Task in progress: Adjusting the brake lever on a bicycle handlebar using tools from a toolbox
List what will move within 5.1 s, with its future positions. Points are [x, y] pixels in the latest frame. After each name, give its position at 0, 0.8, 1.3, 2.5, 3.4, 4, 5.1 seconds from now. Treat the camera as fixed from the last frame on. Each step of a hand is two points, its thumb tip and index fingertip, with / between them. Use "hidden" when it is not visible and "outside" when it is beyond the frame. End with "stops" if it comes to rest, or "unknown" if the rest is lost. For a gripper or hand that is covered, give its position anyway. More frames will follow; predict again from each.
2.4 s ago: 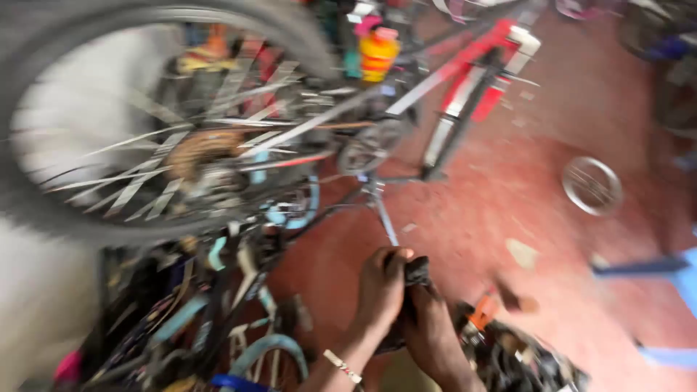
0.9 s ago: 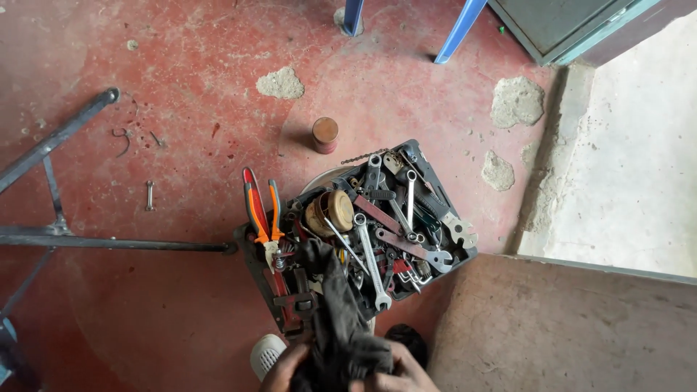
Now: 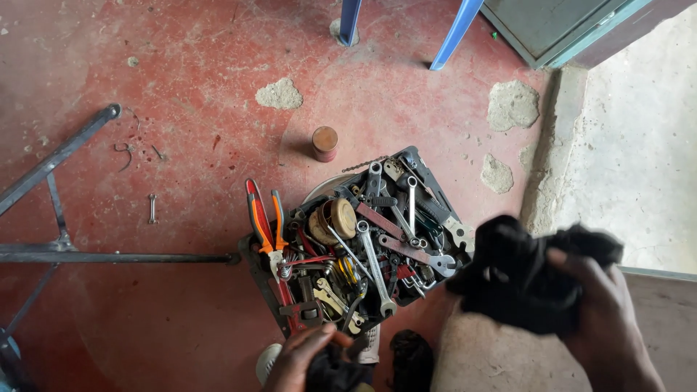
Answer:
large black rag: [525, 279] [440, 219] stops
small black cloth: [332, 370] [293, 361] [292, 370] outside [283, 343] [251, 343] outside
round tan lidded jar: [332, 221] [332, 221] [332, 221] [323, 219] [308, 256] [269, 293] [233, 363]
left hand: [330, 325]/[349, 341] [273, 342]/[276, 331] [277, 352]/[283, 329] [277, 378]/[289, 377] [264, 288]/[270, 293] [249, 319]/[261, 273] [228, 355]/[221, 343]
right hand: [542, 285]/[548, 258] [303, 325]/[318, 327] [296, 331]/[317, 322] [298, 239]/[316, 197] [293, 294]/[294, 245] [271, 282]/[280, 259] [241, 321]/[241, 358]

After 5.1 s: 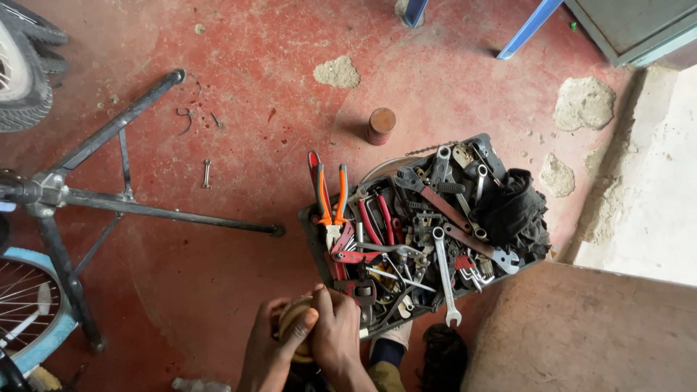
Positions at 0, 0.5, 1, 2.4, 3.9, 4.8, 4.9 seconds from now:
small black cloth: [305, 378] [321, 388] outside [367, 390] [333, 380] [310, 331] [303, 304]
round tan lidded jar: [298, 327] [327, 353] [328, 363] [351, 354] [315, 349] [295, 294] [289, 265]
left hand: [311, 315]/[297, 304] [340, 334]/[327, 337] [310, 335]/[325, 352] [350, 350]/[340, 327] [303, 324]/[300, 369] [285, 275]/[296, 288] [280, 245]/[283, 274]
right hand: [320, 285]/[319, 320] [356, 309]/[340, 315] [405, 305]/[413, 298] [422, 278]/[413, 287] [415, 257]/[417, 255] [363, 247]/[355, 242] [346, 243]/[350, 236]

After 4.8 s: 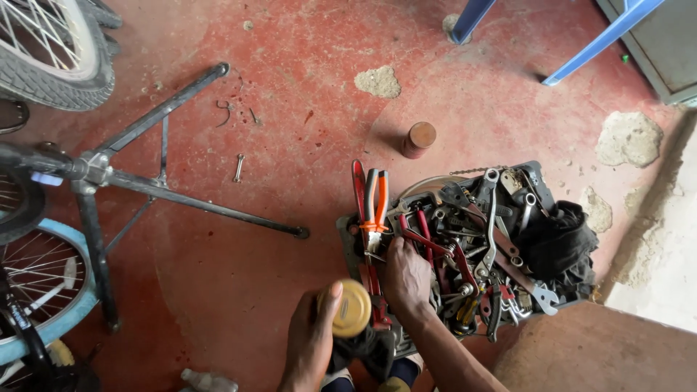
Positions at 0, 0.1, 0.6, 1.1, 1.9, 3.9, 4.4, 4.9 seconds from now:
small black cloth: [354, 347] [352, 319] [375, 328] [369, 332] [369, 318] hidden hidden hidden
round tan lidded jar: [346, 308] [346, 278] [390, 280] [350, 300] [347, 280] [318, 325] hidden hidden
orange-handled pliers: [374, 216] [374, 216] [375, 211] [374, 216] [437, 260] hidden hidden hidden
left hand: [335, 286]/[340, 299] [334, 255]/[331, 285] [381, 254]/[394, 271] [331, 281]/[339, 286] [327, 268]/[340, 270] unknown
right hand: [402, 263]/[395, 257] [388, 258]/[393, 251] [377, 223]/[388, 236] [375, 243]/[380, 234] [394, 256]/[392, 248] [340, 360]/[353, 349] outside unknown

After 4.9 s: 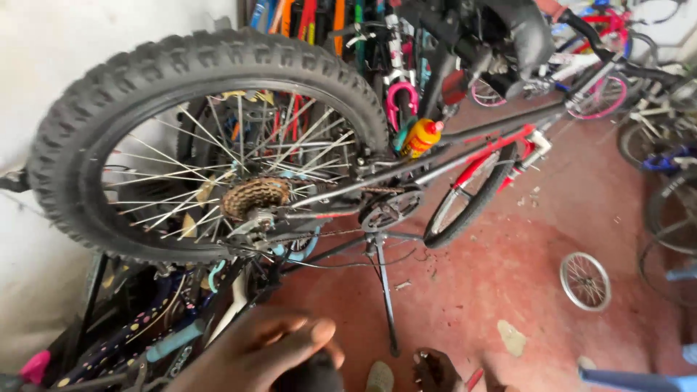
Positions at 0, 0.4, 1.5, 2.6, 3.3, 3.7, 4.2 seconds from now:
small black cloth: [310, 375] [367, 287] [244, 313] hidden [250, 309] [240, 323] [222, 321]
small silver wrench: [405, 343] [406, 285] [310, 247] hidden [267, 280] [241, 272] [231, 269]
left hand: [334, 311]/[346, 349] [367, 278]/[371, 261] [231, 273]/[245, 276] [230, 257]/[235, 258] [249, 261]/[250, 256] [236, 263]/[235, 255] [228, 268]/[220, 253]
right hand: [417, 354]/[418, 350] [416, 269]/[409, 275] [313, 256]/[302, 269] [249, 270]/[243, 262] [254, 270]/[253, 269] [246, 278]/[242, 278] [233, 282]/[236, 289]

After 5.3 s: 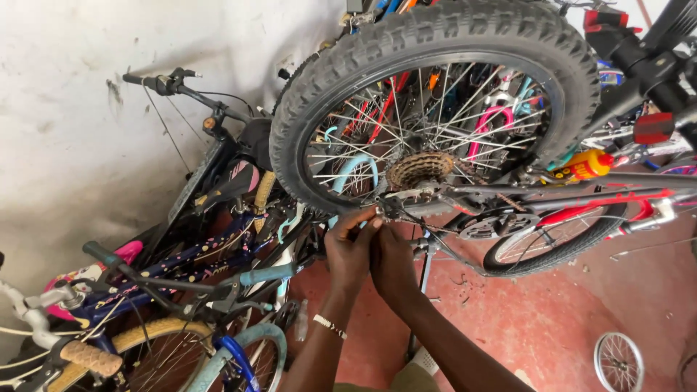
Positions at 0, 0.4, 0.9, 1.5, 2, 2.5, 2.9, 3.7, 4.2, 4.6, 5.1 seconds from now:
small black cloth: hidden hidden [369, 267] [365, 306] [365, 297] [364, 286] [364, 281] [365, 273] [384, 296] [389, 272] [393, 271]
small silver wrench: [380, 218] [380, 225] [379, 234] [364, 237] [351, 239] [385, 251] [377, 235] [384, 234] [390, 258] stops
bicycle rear wheel with knobby tire: [430, 118] [430, 118] [430, 118] [430, 118] [430, 118] [430, 118] [430, 118] [430, 118] [430, 118] [430, 118] [416, 125]
left hand: [377, 216]/[375, 203] [381, 214]/[377, 206] [384, 215]/[381, 207] [374, 207]/[375, 200] [337, 214]/[341, 202] [380, 223]/[375, 216] [380, 212]/[376, 203] [381, 215]/[378, 206] [378, 210]/[390, 231] [378, 209]/[395, 225] [378, 205]/[398, 223]
right hand: [371, 235]/[372, 244] [375, 233]/[373, 242] [381, 233]/[372, 246] [373, 216]/[382, 224] [364, 230]/[346, 230] [390, 245]/[380, 279] [378, 242]/[375, 254] [381, 244]/[383, 269] [466, 242]/[461, 250] [507, 215]/[511, 222] [555, 216]/[540, 224]

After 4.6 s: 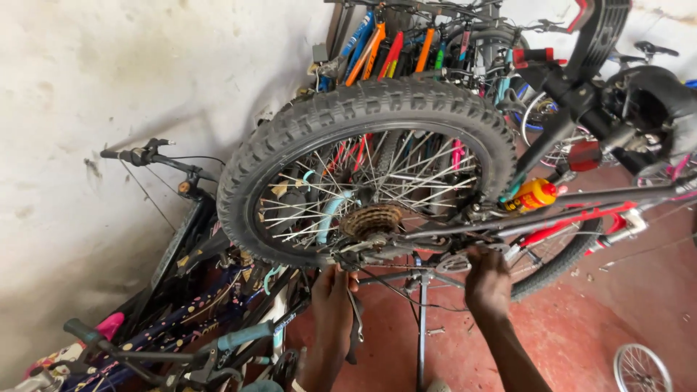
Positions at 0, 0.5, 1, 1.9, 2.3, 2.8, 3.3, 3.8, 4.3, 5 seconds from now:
small black cloth: [355, 329] [358, 329] [354, 338] [360, 327] [351, 311] [356, 317] [370, 332] [370, 330] [366, 320] [360, 322]
small silver wrench: [355, 313] [358, 311] [357, 317] [359, 302] [350, 293] [357, 303] [376, 321] [373, 316] [370, 312] [367, 309]
bicycle rear wheel with knobby tire: [367, 183] [371, 177] [375, 182] [380, 158] [379, 135] [377, 146] [379, 178] [377, 171] [378, 176] [378, 168]
left hand: [339, 265]/[358, 279] [338, 262]/[359, 277] [343, 264]/[361, 281] [342, 250]/[361, 275] [336, 239]/[354, 259] [338, 246]/[356, 274] [360, 257]/[363, 294] [355, 251]/[354, 293] [352, 245]/[367, 279] [347, 256]/[355, 287]
right hand: [472, 252]/[480, 258] [526, 243]/[515, 252] [486, 270]/[476, 271] [455, 258]/[432, 281] [447, 254]/[423, 274] [459, 251]/[463, 248] [486, 261]/[473, 259] [503, 237]/[495, 244] [483, 278]/[513, 266] [472, 276]/[477, 282]

